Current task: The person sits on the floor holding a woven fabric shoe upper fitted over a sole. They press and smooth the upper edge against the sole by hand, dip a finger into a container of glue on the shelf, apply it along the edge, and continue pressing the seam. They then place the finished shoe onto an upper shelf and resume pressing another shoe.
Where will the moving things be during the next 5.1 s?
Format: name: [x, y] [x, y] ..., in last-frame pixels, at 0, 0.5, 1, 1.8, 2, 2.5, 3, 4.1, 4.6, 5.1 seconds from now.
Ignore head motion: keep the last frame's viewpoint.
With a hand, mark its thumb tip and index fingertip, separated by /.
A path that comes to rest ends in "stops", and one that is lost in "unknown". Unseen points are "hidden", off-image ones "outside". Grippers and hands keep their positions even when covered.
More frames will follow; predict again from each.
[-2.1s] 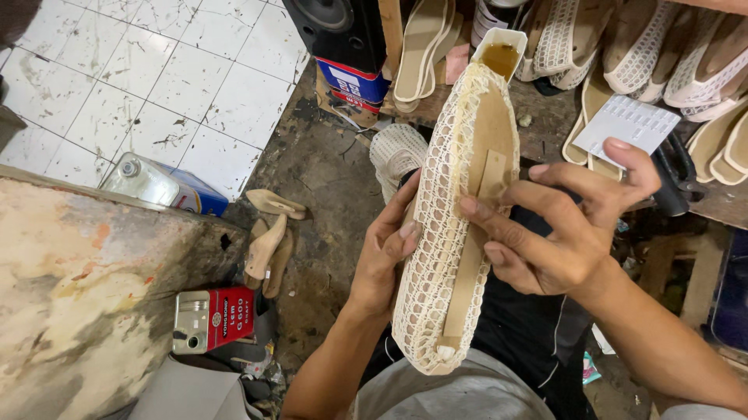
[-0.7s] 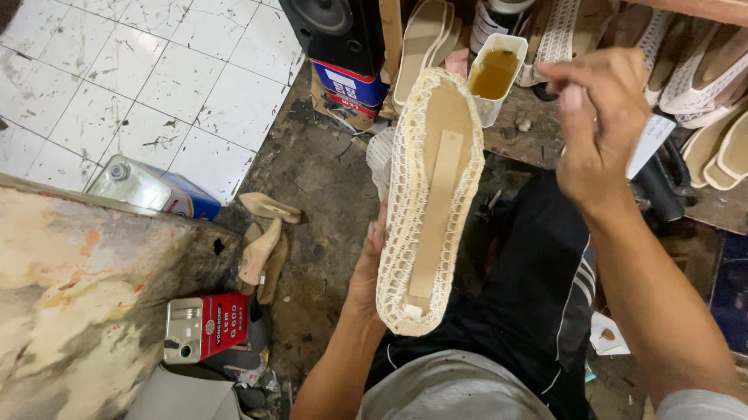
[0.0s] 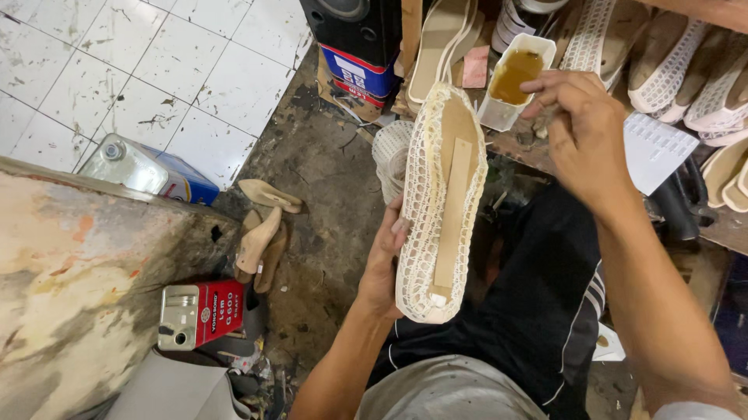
cream woven shoe on a last: [442, 203] [488, 215] [502, 232] [512, 233] [510, 231] [499, 224] [495, 223] [496, 228] [500, 235] [487, 227]
left hand: [401, 225]/[418, 187] [449, 257]/[444, 186] [459, 285]/[456, 198] [464, 286]/[464, 200] [463, 282]/[461, 199] [455, 274]/[455, 196] [453, 270]/[450, 195] [455, 275]/[453, 196] [448, 280]/[458, 203] [389, 276]/[446, 184]
right hand: [554, 128]/[531, 122] [532, 291]/[499, 222] [542, 308]/[521, 245] [542, 349]/[516, 291] [538, 359]/[511, 295] [527, 360]/[497, 308] [521, 347]/[497, 308] [525, 310]/[509, 277] [533, 290]/[518, 254] [558, 158]/[613, 85]

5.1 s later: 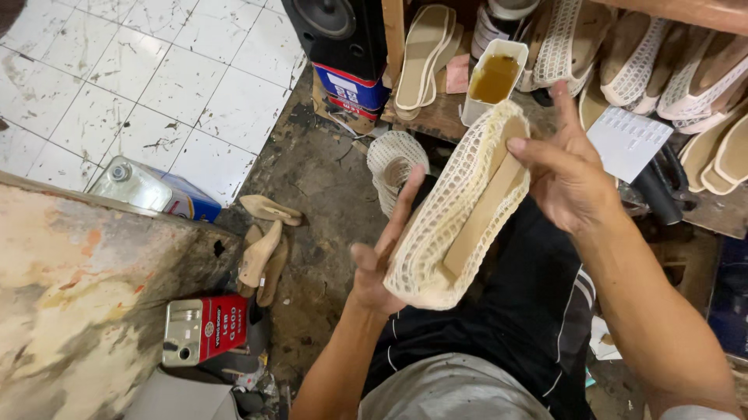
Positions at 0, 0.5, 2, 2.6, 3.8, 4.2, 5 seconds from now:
cream woven shoe on a last: [460, 210] [421, 177] [455, 201] [455, 201] [416, 183] [443, 178] [464, 201]
left hand: [366, 250]/[422, 174] [419, 216]/[392, 173] [457, 262]/[442, 234] [463, 267]/[445, 235] [426, 219]/[404, 186] [446, 222]/[434, 187] [471, 253]/[456, 212]
right hand: [520, 142]/[568, 76] [506, 115]/[495, 77] [510, 280]/[472, 226] [523, 306]/[473, 253] [511, 109]/[497, 102] [490, 231]/[460, 191] [530, 284]/[487, 232]

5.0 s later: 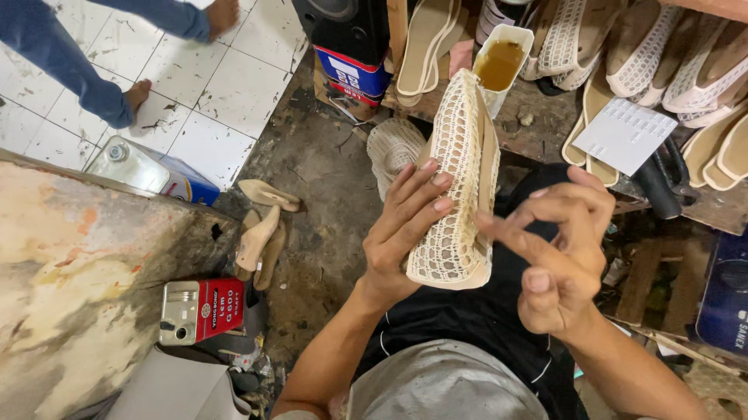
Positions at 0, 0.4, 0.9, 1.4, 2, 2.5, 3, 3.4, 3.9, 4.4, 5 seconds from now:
cream woven shoe on a last: [458, 187] [459, 185] [460, 189] [462, 194] [468, 199] [474, 213] [470, 228] [475, 236] [475, 246] [469, 247] [464, 243]
left hand: [463, 240]/[449, 198] [461, 239]/[448, 198] [467, 244]/[453, 199] [469, 248]/[453, 199] [475, 254]/[459, 196] [476, 256]/[465, 196] [478, 262]/[472, 199] [477, 267]/[472, 198] [478, 293]/[474, 203] [465, 288]/[466, 216] [431, 236]/[440, 202]
right hand: [520, 272]/[480, 219] [517, 274]/[476, 224] [517, 280]/[474, 231] [524, 288]/[478, 232] [518, 285]/[476, 233] [518, 280]/[479, 235] [521, 277]/[481, 237] [522, 281]/[482, 233] [523, 272]/[476, 222] [493, 275]/[469, 228] [467, 227]/[454, 188]

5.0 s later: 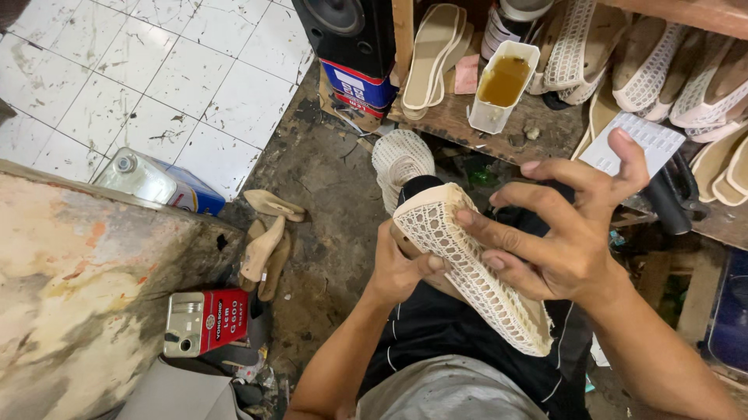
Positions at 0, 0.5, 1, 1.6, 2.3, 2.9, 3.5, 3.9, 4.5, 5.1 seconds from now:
cream woven shoe on a last: [473, 266] [458, 252] [446, 239] [440, 219] [454, 244] [453, 253] [454, 259] [453, 261] [449, 259] [423, 247]
left hand: [441, 259]/[449, 223] [428, 239]/[433, 212] [394, 195]/[422, 184] [402, 191]/[426, 155] [406, 229]/[424, 172] [415, 225]/[424, 179] [413, 226]/[428, 181] [409, 227]/[432, 178] [409, 218]/[427, 179] [384, 203]/[424, 188]
right hand: [479, 254]/[464, 214] [452, 220]/[444, 188] [523, 108]/[508, 75] [529, 130]/[518, 112] [467, 238]/[475, 177] [468, 239]/[474, 180] [476, 250]/[478, 192] [474, 248]/[475, 190] [471, 239]/[473, 190] [518, 133]/[502, 126]

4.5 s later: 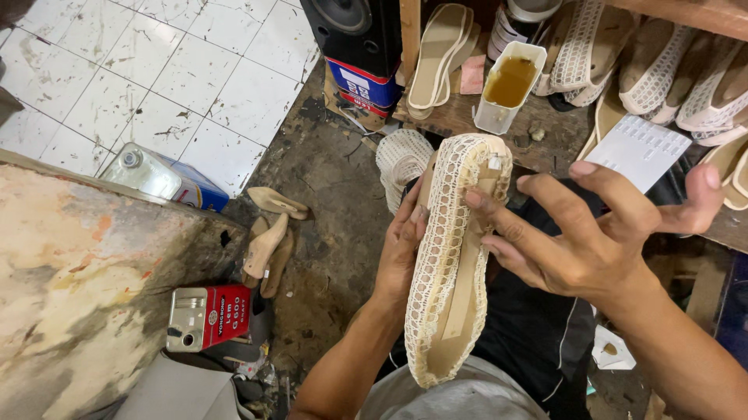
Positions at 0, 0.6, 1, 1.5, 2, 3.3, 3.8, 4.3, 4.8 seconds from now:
cream woven shoe on a last: [456, 257] [429, 245] [424, 239] [445, 231] [456, 259] [455, 262] [454, 258] [455, 258] [434, 245]
left hand: [416, 213]/[435, 175] [390, 199]/[431, 185] [392, 200]/[431, 189] [406, 193]/[438, 157] [415, 223]/[441, 179] [413, 227]/[441, 184] [409, 225]/[438, 182] [412, 227]/[441, 184] [395, 213]/[431, 196]
right hand: [480, 235]/[483, 185] [530, 128]/[513, 121] [489, 96]/[503, 95] [498, 212]/[480, 162] [493, 269]/[489, 199] [488, 257]/[473, 217] [478, 282]/[460, 249] [492, 231]/[480, 195] [521, 88]/[529, 72]

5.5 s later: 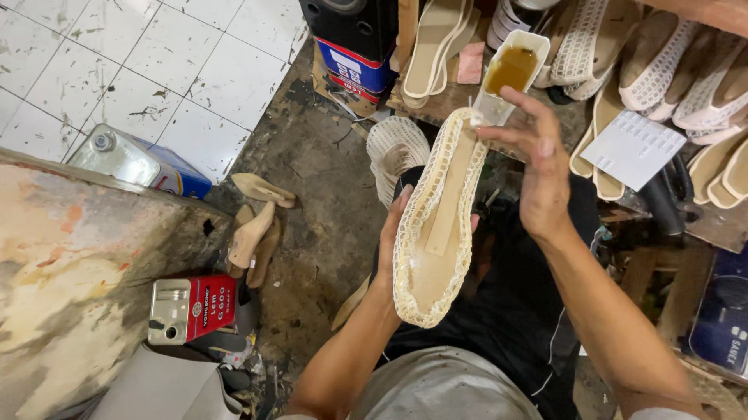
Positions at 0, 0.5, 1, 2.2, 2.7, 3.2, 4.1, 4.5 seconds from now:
cream woven shoe on a last: [441, 219] [442, 212] [436, 213] [542, 205] [724, 112] hidden outside outside
left hand: [401, 192]/[450, 184] [400, 186]/[453, 181] [397, 186]/[448, 181] [492, 226]/[468, 170] [605, 215]/[597, 160] unknown
right hand: [543, 146]/[503, 116] [479, 297]/[435, 251] [469, 318]/[438, 271] [587, 194]/[574, 160] outside unknown

